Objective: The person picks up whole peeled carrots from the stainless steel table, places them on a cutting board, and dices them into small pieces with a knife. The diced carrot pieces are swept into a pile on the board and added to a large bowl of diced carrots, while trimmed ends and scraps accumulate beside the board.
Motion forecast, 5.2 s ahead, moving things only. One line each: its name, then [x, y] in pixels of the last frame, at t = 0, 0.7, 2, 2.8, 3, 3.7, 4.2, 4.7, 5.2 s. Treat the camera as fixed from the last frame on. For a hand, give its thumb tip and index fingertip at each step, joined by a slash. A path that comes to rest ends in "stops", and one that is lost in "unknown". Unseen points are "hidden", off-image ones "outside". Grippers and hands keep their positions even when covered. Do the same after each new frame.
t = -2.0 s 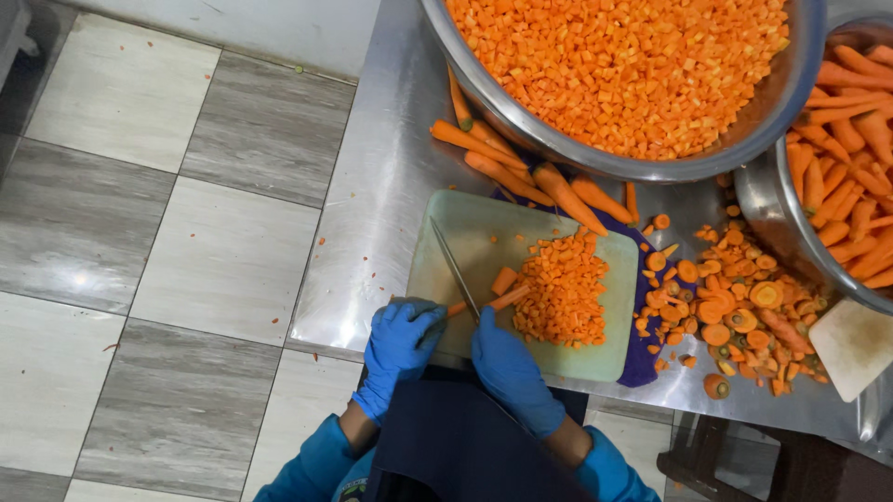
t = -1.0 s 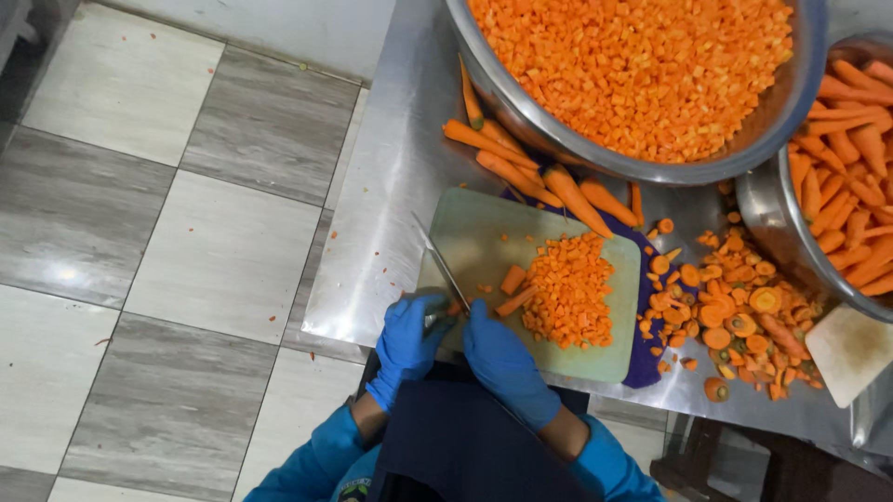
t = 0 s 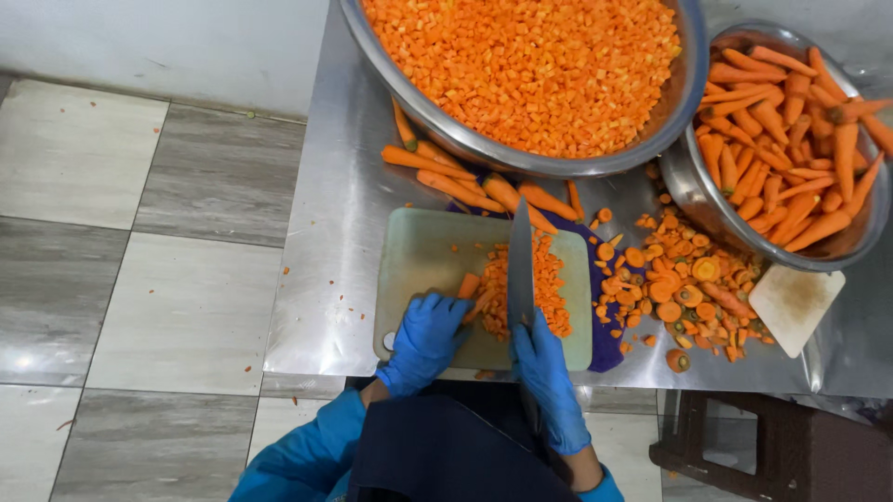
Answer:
kitchen knife: [520, 272] [432, 270] [428, 277] [415, 297] [417, 295] [408, 301] [409, 305] [408, 297] [442, 265]
long carrot piece: [477, 307] [418, 318] [423, 326] [412, 314] [421, 317] stops
left hand: [469, 330]/[470, 303] [420, 312]/[411, 289] [419, 338]/[420, 308] [401, 313]/[400, 295] [405, 307]/[399, 289] [394, 311]/[407, 277] [387, 311]/[396, 269] [405, 313]/[396, 264] [420, 327]/[416, 305]
right hand: [514, 326]/[516, 318] [452, 320]/[459, 310] [450, 332]/[456, 302] [454, 350]/[452, 324] [455, 350]/[453, 325] [447, 352]/[445, 326] [450, 349]/[445, 323] [437, 334]/[441, 306] [459, 319]/[472, 290]

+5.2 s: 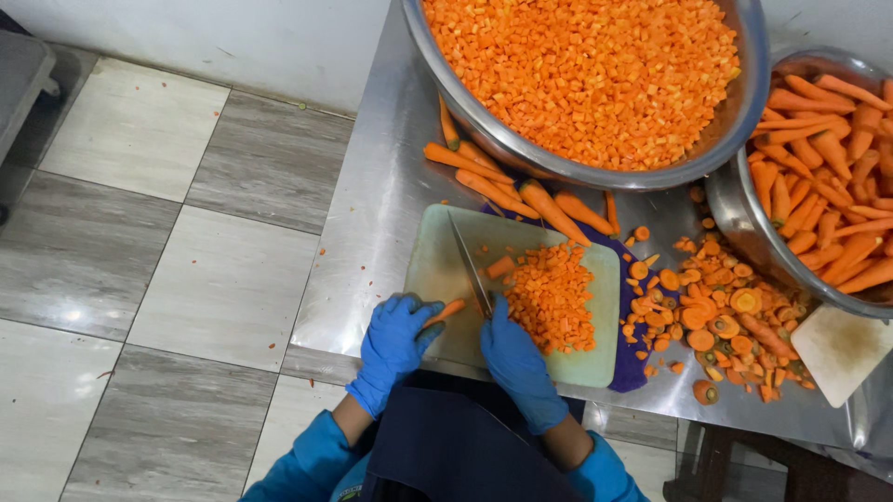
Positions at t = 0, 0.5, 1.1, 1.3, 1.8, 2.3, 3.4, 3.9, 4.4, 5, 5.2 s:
kitchen knife: [470, 266] [442, 273] [431, 278] [420, 276] [420, 278] [442, 274] [479, 274] [465, 270] [457, 270] [439, 281] [428, 282]
split carrot strip: hidden [479, 295] [479, 295] [479, 295] [479, 295] [479, 295] [465, 312] stops
left hand: [443, 325]/[441, 303] [435, 334]/[437, 320] [436, 327]/[428, 302] [433, 325]/[426, 304] [434, 322]/[418, 299] [437, 317]/[431, 291] [449, 327]/[451, 305] [448, 323]/[448, 313] [445, 330]/[441, 316] [442, 329]/[416, 298] [437, 331]/[410, 298]
right hand: [482, 322]/[498, 295] [466, 325]/[479, 299] [452, 324]/[464, 299] [449, 325]/[458, 299] [446, 335]/[456, 304] [462, 330]/[472, 307] [492, 328]/[503, 314] [479, 324]/[489, 309] [469, 324]/[481, 308] [457, 331]/[470, 307] [450, 335]/[462, 313]

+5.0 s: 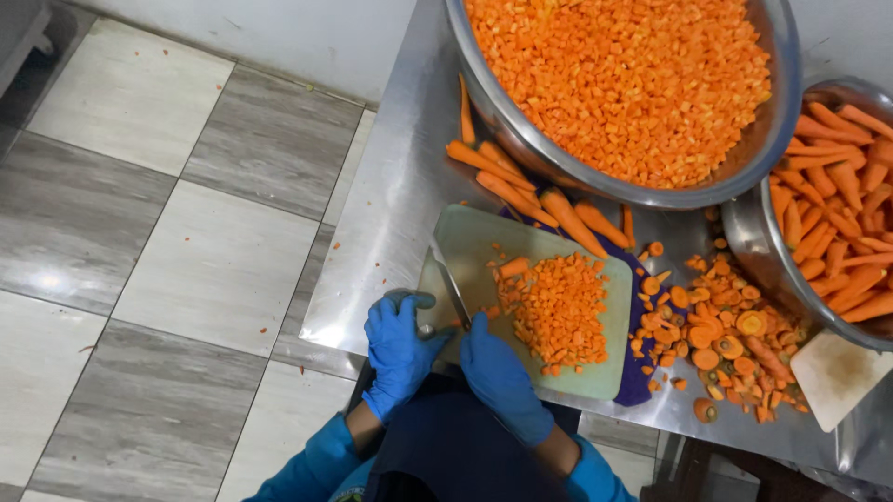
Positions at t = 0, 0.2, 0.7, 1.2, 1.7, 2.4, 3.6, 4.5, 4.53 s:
kitchen knife: [449, 283] [438, 283] [499, 282] [514, 275] [502, 309] [488, 282] [474, 283] stops
short thick carrot chunk: [513, 268] [513, 268] [513, 268] [513, 267] [513, 266] [471, 318] hidden hidden hidden
left hand: [452, 333]/[428, 300] [447, 335]/[422, 300] [462, 327]/[464, 307] [474, 320]/[477, 289] [518, 281]/[523, 252] [480, 328]/[488, 299] [484, 326]/[456, 273] stops
right hand: [465, 336]/[478, 312] [458, 339]/[470, 317] [510, 345]/[523, 318] [512, 335]/[520, 312] [491, 342]/[502, 326] [495, 339]/[504, 324] [488, 347]/[501, 322] [498, 354]/[506, 324] [498, 354]/[506, 323]

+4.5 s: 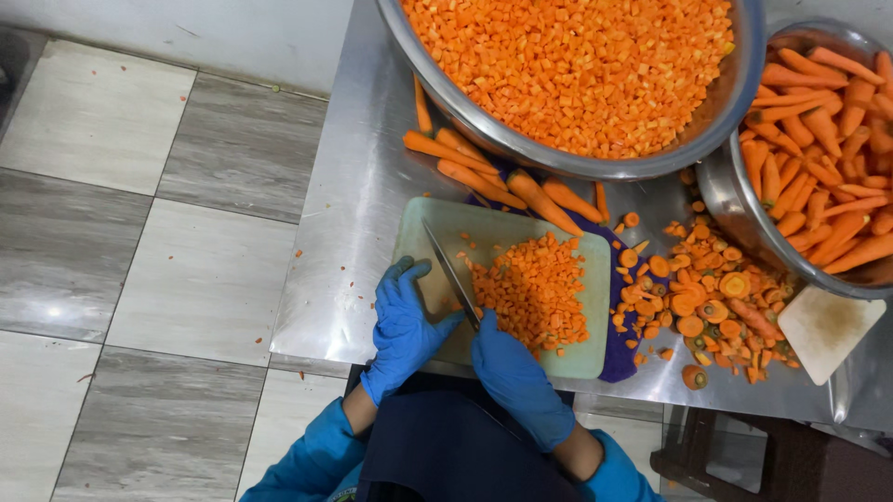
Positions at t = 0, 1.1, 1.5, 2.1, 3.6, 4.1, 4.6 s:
kitchen knife: [452, 276] [471, 266] [425, 283] [429, 295] [436, 282] [419, 279] [417, 282]
short thick carrot chunk: hidden [443, 311] [427, 320] stops
left hand: [463, 316]/[422, 263] [449, 333]/[445, 295] [432, 334]/[408, 288] [434, 346]/[403, 293] [429, 334]/[416, 307] stops
right hand: [480, 341]/[485, 310] [486, 323]/[500, 278] [455, 345]/[462, 311] [451, 352]/[461, 321] [457, 340]/[469, 309] [447, 330]/[453, 307] [437, 336]/[445, 305]

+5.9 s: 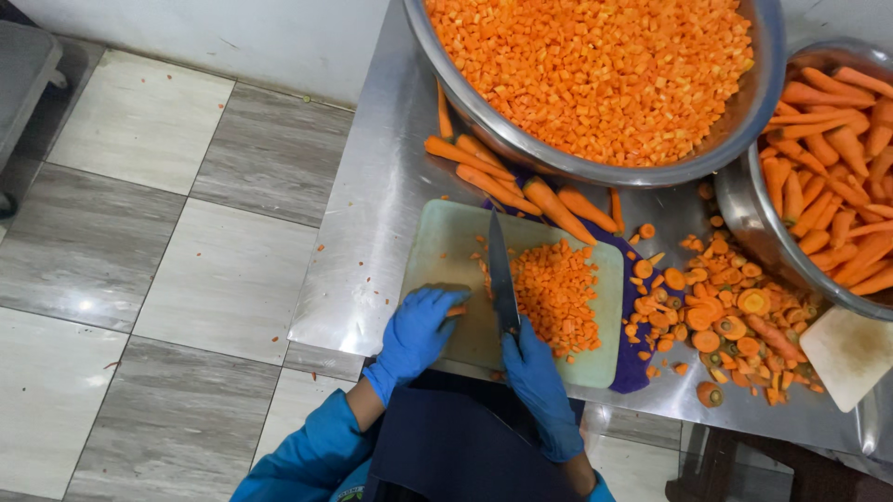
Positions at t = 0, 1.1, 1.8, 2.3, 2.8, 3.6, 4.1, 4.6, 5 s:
kitchen knife: [502, 278] [451, 299] [485, 284] [454, 282] [448, 279] [425, 280] [417, 276] [432, 281] [475, 273]
flat carrot slice: [504, 293] [504, 293] [504, 293] [504, 293] [504, 293] [504, 293] [503, 295] [474, 318] [452, 335]
left hand: [455, 318]/[464, 288] [443, 316]/[443, 253] [447, 321]/[459, 303] [450, 339]/[446, 320] [451, 337]/[441, 315] [448, 332]/[434, 310] [491, 313]/[490, 288] [498, 297]/[508, 275] [448, 332]/[466, 296]
right hand: [503, 335]/[507, 320] [464, 352]/[473, 320] [493, 340]/[502, 326] [472, 342]/[484, 318] [465, 335]/[475, 310] [451, 334]/[462, 311] [458, 362]/[467, 335] [453, 347]/[461, 342] [489, 327]/[498, 312]

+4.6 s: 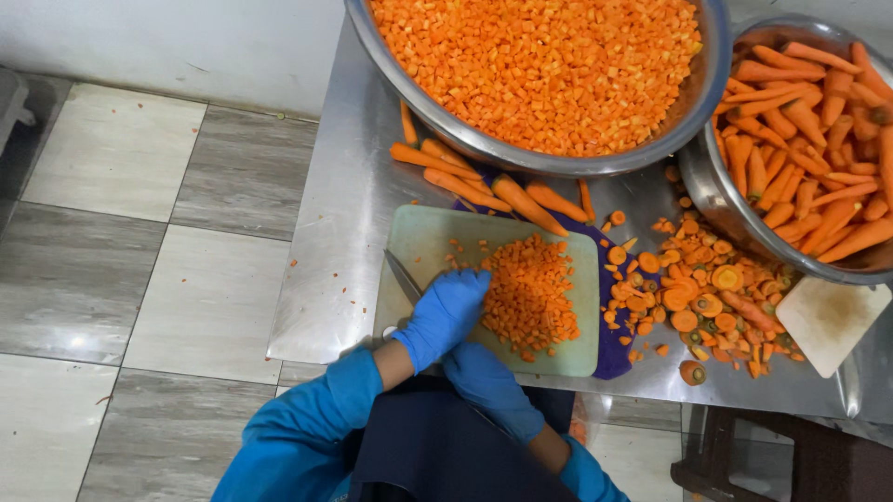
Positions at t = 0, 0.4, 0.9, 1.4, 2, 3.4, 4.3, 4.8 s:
kitchen knife: [410, 286] [453, 274] [425, 314] [420, 317] [442, 295] [426, 289] [418, 277] [434, 281]
flat carrot slice: [455, 319] [435, 338] [438, 339] [438, 339] [449, 332] [430, 323] stops
left hand: [477, 296]/[484, 273] [429, 336]/[444, 298] [400, 332]/[410, 285] [393, 331]/[407, 289] [429, 345]/[441, 309] [429, 335]/[422, 306] [431, 338]/[415, 305] [426, 336]/[408, 307]
right hand: [436, 350]/[445, 344] [471, 327]/[480, 311] [466, 364]/[466, 334] [465, 366]/[463, 333] [475, 346]/[476, 333] [450, 347]/[457, 314] [441, 334]/[451, 307] [448, 327]/[460, 314]

